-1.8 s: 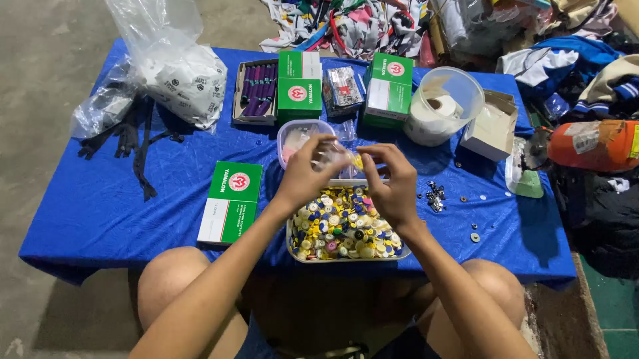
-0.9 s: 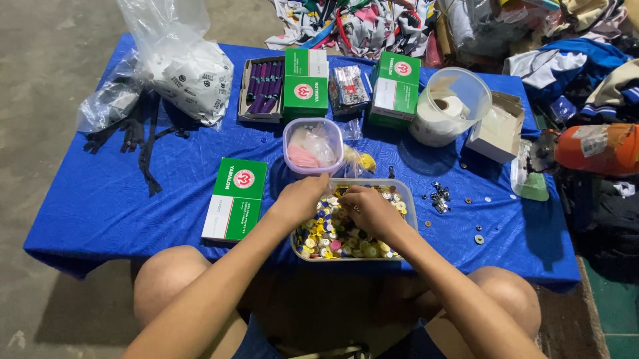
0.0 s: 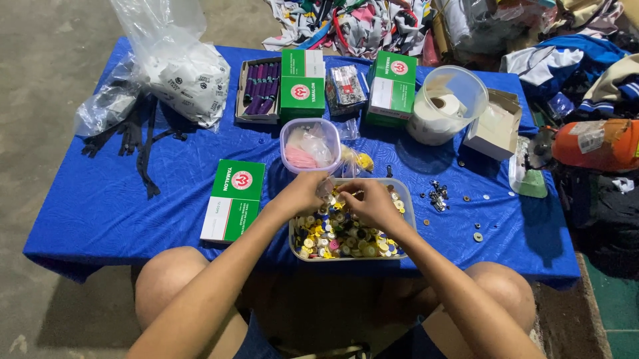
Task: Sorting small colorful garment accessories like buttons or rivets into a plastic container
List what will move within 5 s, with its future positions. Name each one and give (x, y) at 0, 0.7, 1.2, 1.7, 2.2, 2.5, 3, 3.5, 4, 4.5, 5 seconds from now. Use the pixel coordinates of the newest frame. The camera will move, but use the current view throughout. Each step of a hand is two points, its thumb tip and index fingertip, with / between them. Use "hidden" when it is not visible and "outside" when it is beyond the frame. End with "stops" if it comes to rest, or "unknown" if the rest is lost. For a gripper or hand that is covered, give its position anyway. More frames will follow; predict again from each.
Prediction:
small clear plastic bag: (326, 187) (325, 179) (328, 183) (330, 179) (326, 178) (330, 178) (341, 175) (345, 176) (345, 179) (333, 169) (344, 206)
left hand: (326, 206)/(330, 189) (333, 192)/(332, 179) (323, 196)/(326, 178) (339, 189)/(331, 176) (339, 190)/(335, 186) (339, 187)/(337, 178) (354, 183)/(354, 165) (356, 196)/(350, 178) (355, 202)/(349, 176) (349, 179)/(340, 173) (346, 222)/(349, 204)
right hand: (341, 197)/(336, 192) (339, 195)/(335, 186) (336, 209)/(328, 204) (331, 208)/(331, 206) (346, 193)/(339, 185) (347, 189)/(340, 182) (356, 167)/(355, 161) (348, 181)/(354, 166) (352, 179)/(350, 159) (359, 194)/(358, 189) (362, 219)/(354, 218)

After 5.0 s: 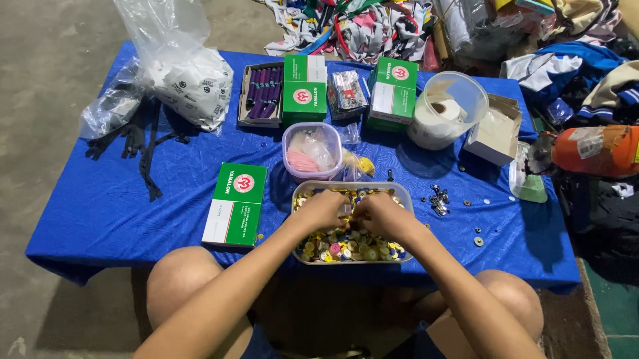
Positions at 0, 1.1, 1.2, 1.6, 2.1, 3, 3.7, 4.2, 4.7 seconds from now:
small clear plastic bag: (344, 209) (325, 215) (325, 215) (326, 211) (333, 191) (336, 176) (341, 179) (342, 191) (342, 194)
left hand: (346, 226)/(349, 208) (310, 216)/(315, 212) (311, 214)/(315, 212) (319, 219)/(317, 208) (341, 201)/(340, 192) (350, 184)/(351, 176) (344, 191)/(345, 183) (348, 203)/(351, 193) (354, 208)/(350, 195)
right hand: (362, 223)/(354, 222) (346, 225)/(339, 223) (341, 230)/(335, 227) (328, 242)/(329, 240) (349, 201)/(347, 193) (352, 186)/(352, 170) (353, 180)/(353, 169) (348, 193)/(345, 184) (348, 194)/(343, 186)

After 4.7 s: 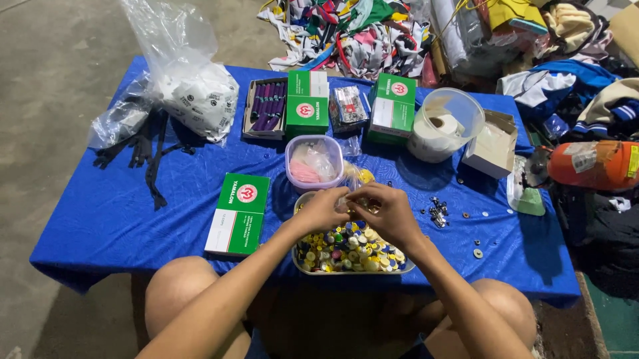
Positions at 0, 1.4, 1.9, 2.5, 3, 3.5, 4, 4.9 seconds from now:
small clear plastic bag: (343, 204) (343, 197) (334, 166) (328, 161) (327, 191) (334, 193) (332, 195) (341, 190)
left hand: (355, 218)/(351, 205) (356, 212)/(356, 199) (354, 159)/(340, 151) (332, 142)/(339, 149) (343, 195)/(333, 192) (351, 203)/(347, 193) (344, 205)/(343, 193) (345, 206)/(351, 191)
right hand: (349, 204)/(345, 196) (355, 198)/(343, 189) (365, 187)/(361, 184) (298, 247)/(296, 235) (337, 219)/(335, 204) (348, 211)/(347, 191) (351, 208)/(352, 191) (344, 191)/(347, 184)

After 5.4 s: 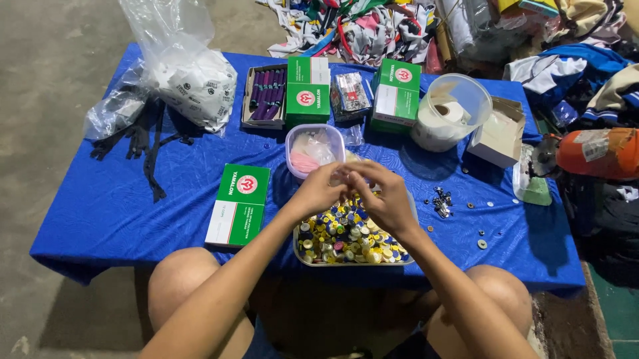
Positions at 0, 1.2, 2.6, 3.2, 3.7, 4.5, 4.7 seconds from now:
small clear plastic bag: (344, 177) (338, 204) (351, 215) (340, 190) (345, 169) (352, 173) (349, 182)
left hand: (354, 190)/(358, 177) (336, 208)/(338, 203) (352, 220)/(354, 221) (351, 190)/(353, 183) (363, 180)/(359, 175) (367, 199)/(359, 186) (361, 200)/(361, 183)
right hand: (347, 173)/(339, 170) (350, 211)/(346, 205) (367, 207)/(362, 195) (352, 194)/(350, 184) (372, 153)/(376, 137) (362, 176)/(364, 161) (355, 186)/(354, 173)

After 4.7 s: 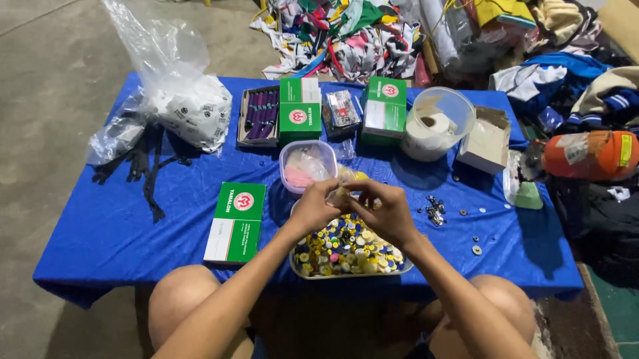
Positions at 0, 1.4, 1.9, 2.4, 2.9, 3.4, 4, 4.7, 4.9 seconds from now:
small clear plastic bag: (340, 194) (333, 187) (310, 176) (327, 226) (323, 250) (327, 211) (329, 177) stops
left hand: (354, 211)/(353, 195) (346, 182)/(348, 182) (329, 177)/(320, 171) (330, 243)/(334, 228) (321, 258)/(322, 248) (340, 222)/(340, 216) (352, 179)/(347, 181) (344, 189)/(341, 182) (351, 189)/(348, 176)
right hand: (347, 199)/(344, 186) (333, 221)/(334, 221) (312, 224)/(315, 221) (358, 226)/(355, 221) (345, 258)/(337, 261) (350, 218)/(344, 205) (346, 183)/(350, 173) (347, 188)/(349, 175) (350, 183)/(353, 171)

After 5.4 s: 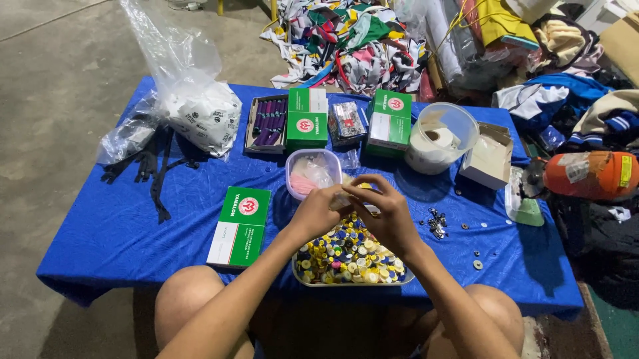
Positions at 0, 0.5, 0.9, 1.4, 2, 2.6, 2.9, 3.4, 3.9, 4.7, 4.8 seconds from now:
small clear plastic bag: (342, 199) (331, 197) (327, 192) (323, 181) (326, 182) (325, 183) (322, 212) (331, 220) (334, 211) (346, 209) (349, 213)
left hand: (350, 211)/(352, 200) (347, 202)/(347, 205) (337, 183)/(333, 204) (342, 172)/(339, 176) (338, 166)/(347, 171) (340, 176)/(341, 180) (327, 216)/(319, 218) (324, 225)/(319, 228) (342, 221)/(338, 217) (353, 221)/(351, 213) (352, 228)/(356, 213)
right hand: (352, 201)/(343, 188) (375, 194)/(365, 187) (361, 239)/(364, 226) (332, 225)/(330, 211) (322, 230)/(322, 221) (317, 230)/(320, 227) (344, 237)/(346, 236) (372, 228)/(363, 224) (346, 218)/(339, 211) (358, 206)/(356, 197) (353, 213)/(350, 203)

